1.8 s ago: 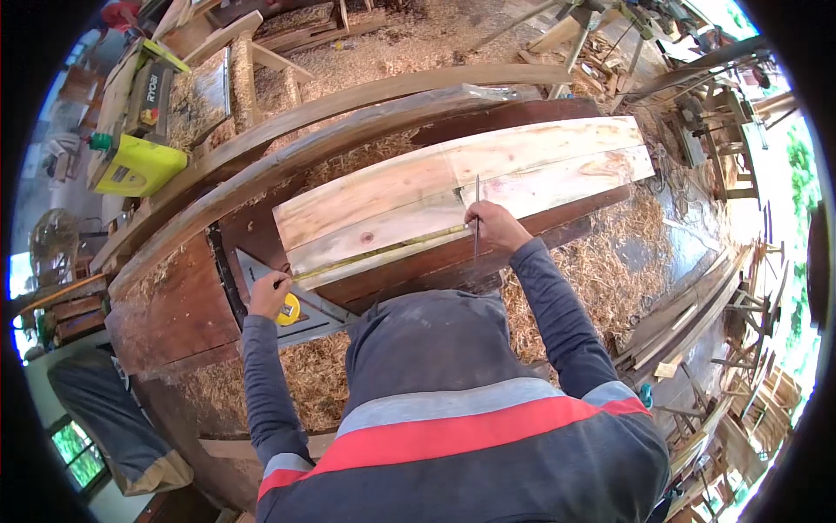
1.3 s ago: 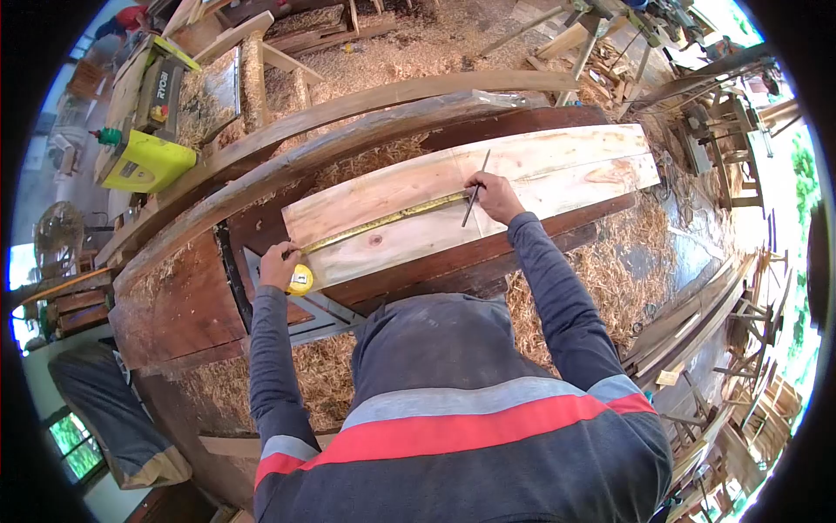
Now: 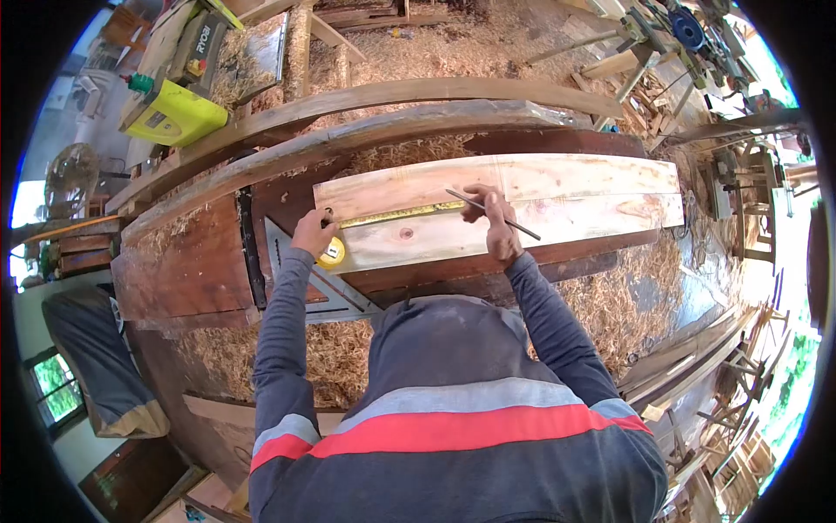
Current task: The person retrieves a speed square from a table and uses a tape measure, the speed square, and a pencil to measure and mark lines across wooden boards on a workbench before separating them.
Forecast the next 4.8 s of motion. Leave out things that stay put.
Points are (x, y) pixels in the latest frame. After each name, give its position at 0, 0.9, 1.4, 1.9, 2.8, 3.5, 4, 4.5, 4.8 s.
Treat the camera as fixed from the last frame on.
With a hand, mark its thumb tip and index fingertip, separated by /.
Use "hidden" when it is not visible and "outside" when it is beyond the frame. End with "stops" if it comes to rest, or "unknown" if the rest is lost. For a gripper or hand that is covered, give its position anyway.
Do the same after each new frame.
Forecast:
dark pencil: (492, 214) (463, 217) (463, 236) (464, 221) (462, 214) (465, 214) (476, 223) (517, 210) (519, 211)
right hand: (494, 192)/(469, 193) (433, 217)/(429, 219) (439, 228)/(435, 224) (434, 218)/(432, 215) (433, 217)/(429, 216) (432, 218)/(430, 217) (437, 214)/(434, 215) (503, 189)/(506, 186) (506, 192)/(508, 189)

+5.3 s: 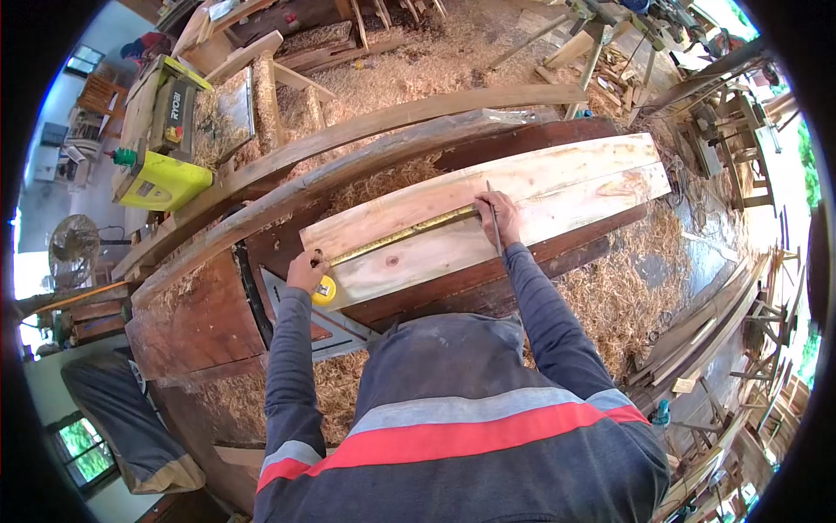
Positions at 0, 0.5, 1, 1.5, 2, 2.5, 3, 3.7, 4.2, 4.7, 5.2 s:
dark pencil: (495, 220) (498, 219) (498, 219) (498, 220) (497, 220) (497, 220) (498, 222) (498, 220) (440, 254) (429, 245) (427, 243)
right hand: (480, 201)/(481, 198) (481, 202)/(481, 198) (481, 204)/(480, 199) (481, 205)/(479, 201) (481, 205)/(479, 201) (481, 207)/(479, 202) (482, 206)/(479, 201) (480, 205)/(479, 198) (408, 248)/(403, 242) (401, 249)/(399, 243) (399, 246)/(399, 243)

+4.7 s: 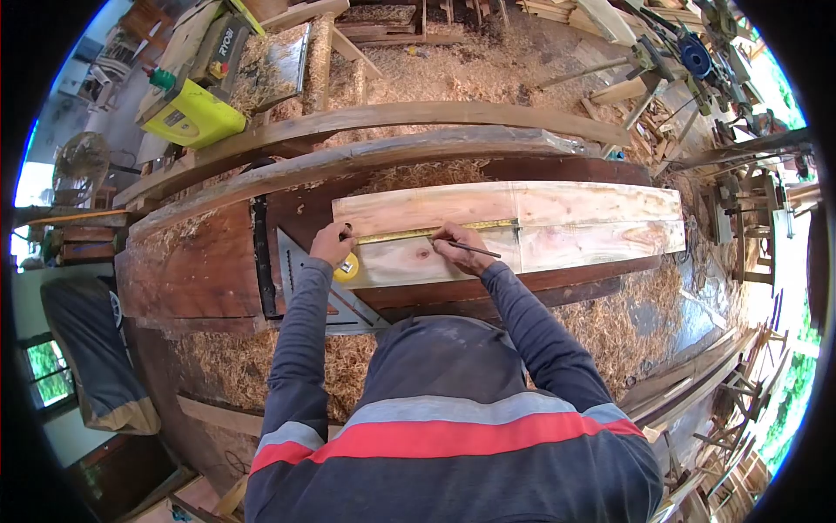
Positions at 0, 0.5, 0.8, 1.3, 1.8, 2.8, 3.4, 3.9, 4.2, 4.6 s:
dark pencil: (466, 247) (465, 245) (466, 242) (466, 240) (467, 241) (462, 265) (487, 241) (494, 235) stops
right hand: (438, 244)/(436, 238) (438, 241)/(437, 238) (438, 241)/(436, 240) (437, 241)/(435, 240) (437, 240)/(437, 241) (440, 250)/(437, 245) (468, 233)/(502, 217) (480, 228)/(514, 213) stops

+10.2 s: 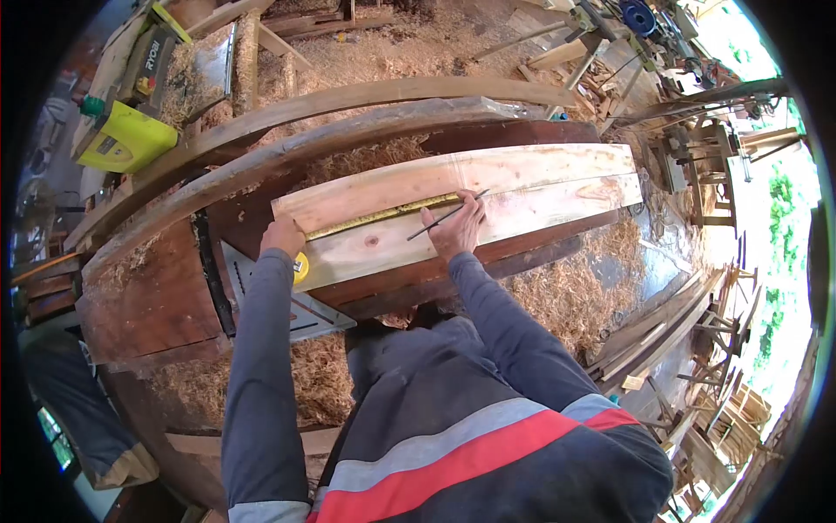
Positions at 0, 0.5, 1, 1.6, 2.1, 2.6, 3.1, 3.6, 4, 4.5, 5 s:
right hand: (429, 212)/(462, 193) (432, 214)/(463, 194) (428, 210)/(461, 190) (432, 212)/(466, 193) (430, 213)/(463, 192) (430, 213)/(462, 192) (431, 212)/(462, 192) (414, 220)/(459, 191) (414, 220)/(456, 190) (422, 215)/(460, 193) (428, 211)/(460, 193)

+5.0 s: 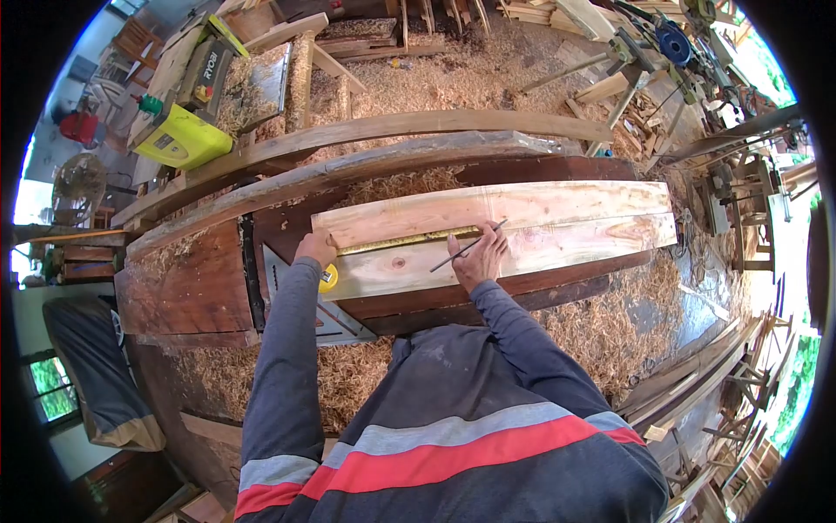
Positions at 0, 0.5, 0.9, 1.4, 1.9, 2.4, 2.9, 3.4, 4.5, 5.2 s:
dark pencil: (469, 246) (488, 247) (487, 246) (448, 272) (446, 248) (444, 250) (444, 250) (445, 250) (445, 242) (445, 241)
right hand: (451, 239)/(483, 225) (485, 243)/(500, 229) (487, 246)/(500, 230) (440, 245)/(457, 238) (416, 247)/(413, 246) stops

